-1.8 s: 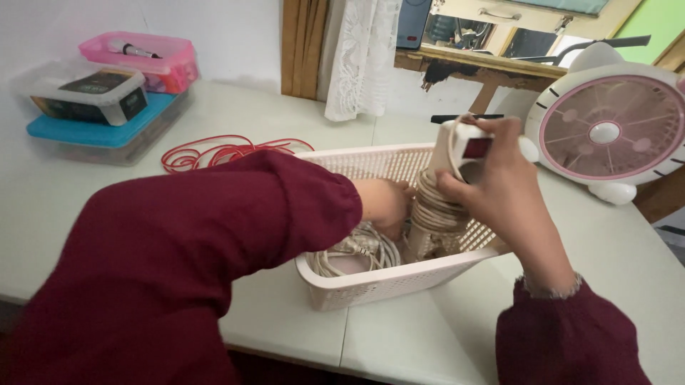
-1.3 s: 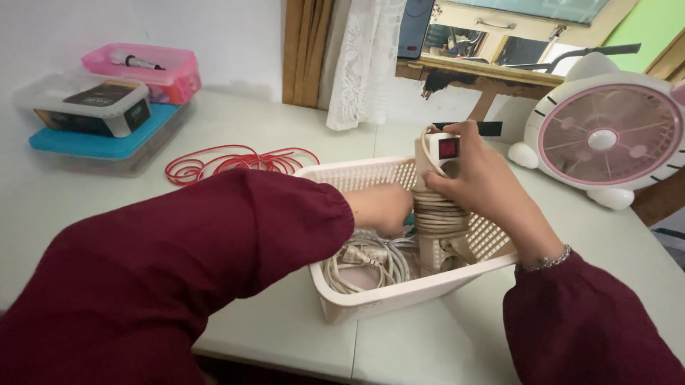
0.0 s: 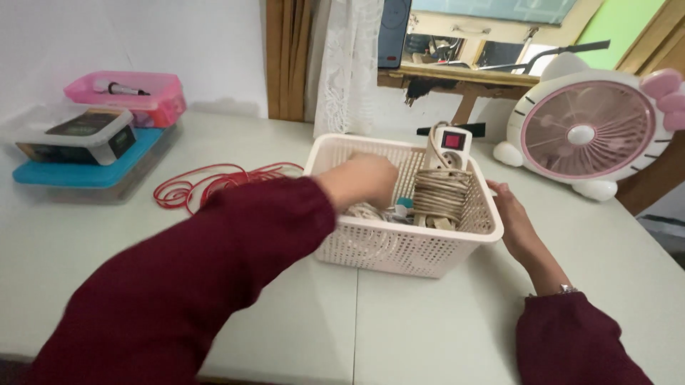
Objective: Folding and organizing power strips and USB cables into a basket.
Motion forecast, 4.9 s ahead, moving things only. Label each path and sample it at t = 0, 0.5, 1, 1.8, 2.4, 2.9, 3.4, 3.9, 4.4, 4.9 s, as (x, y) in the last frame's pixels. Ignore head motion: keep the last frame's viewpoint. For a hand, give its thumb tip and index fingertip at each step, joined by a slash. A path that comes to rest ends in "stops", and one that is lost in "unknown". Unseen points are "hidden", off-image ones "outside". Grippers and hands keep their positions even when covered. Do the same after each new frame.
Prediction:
pale pink plastic basket: (400, 209) (402, 207) (403, 208) (411, 197) (407, 190) (412, 180) (417, 167) stops
red cable: (219, 183) (219, 183) (219, 183) (219, 183) (244, 188) (275, 206) (331, 249) (362, 252) (381, 245) (362, 247)
left hand: (376, 204)/(374, 192) (395, 215)/(395, 202) (398, 218)/(391, 214) (359, 126)/(356, 127) (236, 161)/(225, 168) (284, 190)/(252, 195) (348, 221)/(306, 254) (349, 243)/(341, 224) (365, 269)/(353, 263) (335, 268)/(350, 223)
right hand: (508, 180)/(487, 177) (499, 197)/(462, 194) (500, 200)/(466, 193) (498, 250)/(521, 175) (456, 236)/(488, 194) (459, 209)/(498, 173) (463, 203)/(512, 160) (407, 280)/(404, 226) (389, 291)/(381, 265) (383, 337)/(377, 318)

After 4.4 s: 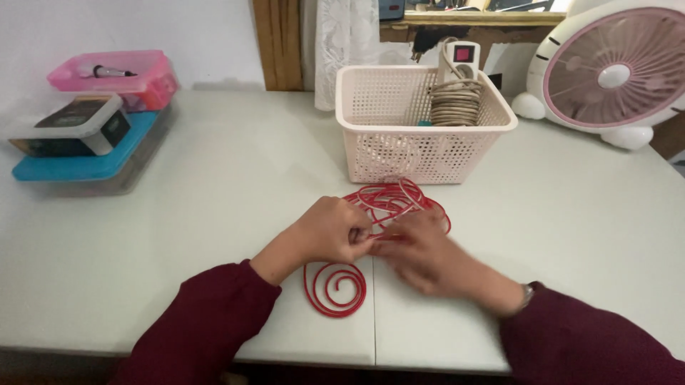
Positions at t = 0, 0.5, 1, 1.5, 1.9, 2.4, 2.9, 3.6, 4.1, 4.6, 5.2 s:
red cable: (383, 219) (364, 222) (227, 191) (249, 189) stops
left hand: (369, 245)/(355, 239) (338, 245)/(351, 197) (311, 165)/(287, 143) (381, 236)/(388, 222) (390, 226)/(394, 225) (396, 229)/(398, 222) (399, 243)/(401, 229) (394, 227)/(397, 219) (395, 233)/(403, 224) (405, 238)/(380, 187) (390, 227)/(392, 201)
right hand: (395, 266)/(384, 241) (391, 314)/(384, 295) (419, 227)/(418, 227) (418, 248)/(409, 238) (424, 242)/(407, 232) (426, 245)/(401, 226) (425, 240)/(407, 222) (420, 220)/(424, 215) (420, 229)/(419, 223) (422, 220)/(422, 204) (415, 238)/(406, 217)

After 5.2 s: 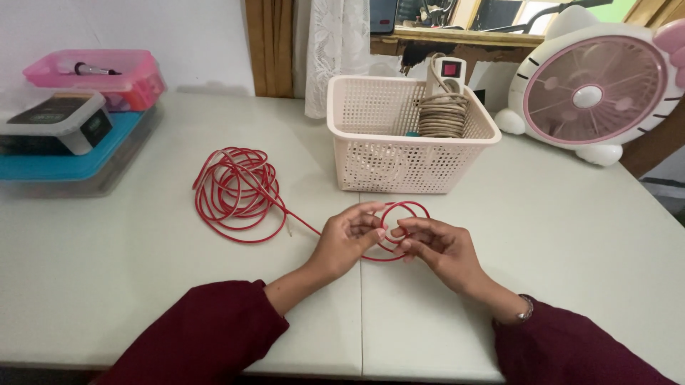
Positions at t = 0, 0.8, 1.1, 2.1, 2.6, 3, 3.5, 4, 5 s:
left hand: (383, 233)/(385, 207) (384, 231)/(389, 216) (386, 233)/(391, 221) (390, 247)/(399, 230) (385, 250)/(392, 226) (385, 238)/(376, 203) (383, 234)/(386, 224) (397, 254)/(399, 226) (388, 245)/(389, 224)
right hand: (406, 244)/(398, 223) (404, 249)/(396, 229) (400, 259)/(393, 243) (398, 257)/(395, 233) (405, 246)/(394, 223) (411, 236)/(400, 226) (403, 249)/(393, 229) (411, 239)/(411, 233) (409, 242)/(394, 234)

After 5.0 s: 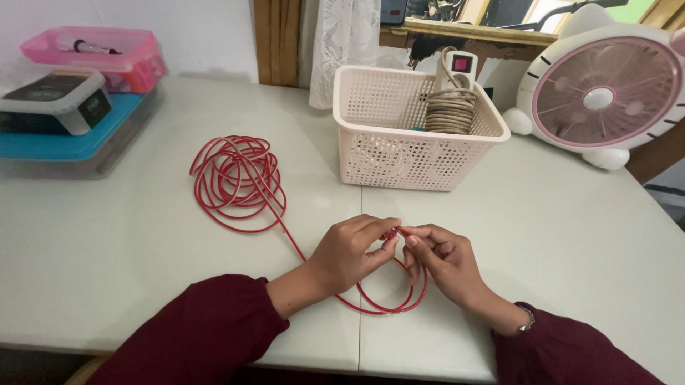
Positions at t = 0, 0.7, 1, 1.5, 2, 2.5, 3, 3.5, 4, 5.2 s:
left hand: (394, 242)/(397, 222) (395, 238)/(395, 223) (392, 236)/(399, 220) (390, 228)/(396, 219) (390, 228)/(394, 217) (389, 240)/(397, 228) (396, 246)/(394, 223) (389, 229)/(390, 219) (387, 226)/(392, 224) (397, 252)/(383, 232)

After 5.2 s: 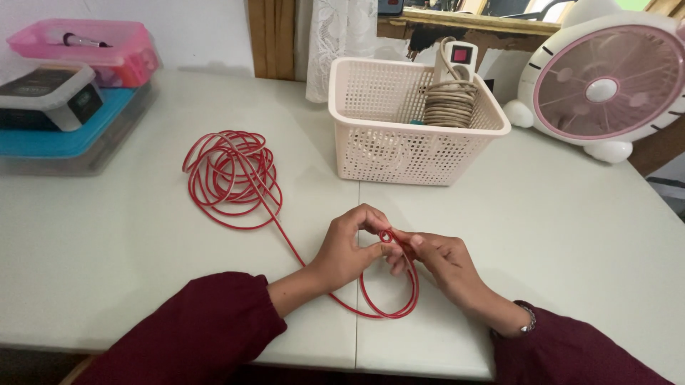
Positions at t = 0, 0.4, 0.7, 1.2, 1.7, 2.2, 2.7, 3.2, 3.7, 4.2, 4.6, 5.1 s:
left hand: (397, 250)/(383, 229) (397, 254)/(378, 233) (400, 257)/(386, 243) (395, 262)/(393, 248) (404, 237)/(407, 217) (401, 239)/(405, 220) (412, 246)/(412, 229) (413, 249)/(413, 224) (416, 250)/(418, 221) (413, 254)/(418, 239) (407, 247)/(414, 243) (401, 241)/(404, 222)
right hand: (413, 239)/(387, 234) (413, 239)/(388, 245) (401, 256)/(392, 245) (403, 254)/(398, 246) (420, 228)/(408, 225) (416, 232)/(404, 223) (417, 233)/(412, 234) (418, 233)/(407, 233) (423, 235)/(419, 231) (420, 245)/(422, 235) (417, 249)/(418, 239) (419, 242)/(414, 222)

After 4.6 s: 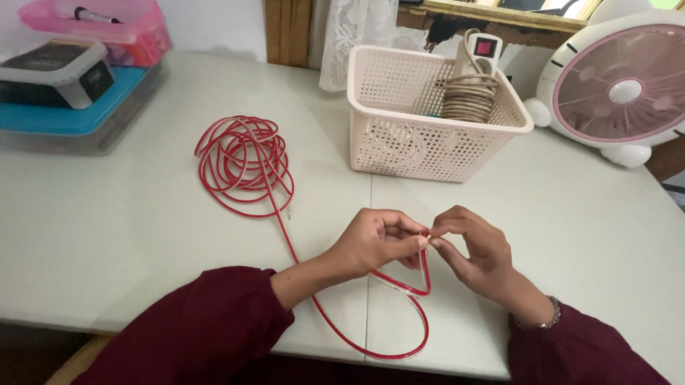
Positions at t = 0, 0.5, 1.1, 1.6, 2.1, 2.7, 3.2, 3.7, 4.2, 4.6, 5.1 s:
left hand: (422, 240)/(428, 237) (416, 234)/(419, 215) (417, 237)/(419, 232) (420, 250)/(426, 235) (414, 237)/(417, 225) (425, 247)/(421, 229) (425, 247)/(421, 237) (421, 243)/(415, 240) (418, 251)/(400, 247) (412, 240)/(411, 244) (414, 240)/(406, 234)
right hand: (431, 243)/(433, 232) (433, 236)/(428, 216) (429, 234)/(414, 229) (425, 239)/(412, 230) (431, 241)/(423, 224) (428, 243)/(425, 226) (435, 236)/(421, 227) (432, 237)/(417, 236) (422, 246)/(409, 244) (426, 245)/(414, 237) (416, 244)/(411, 228)

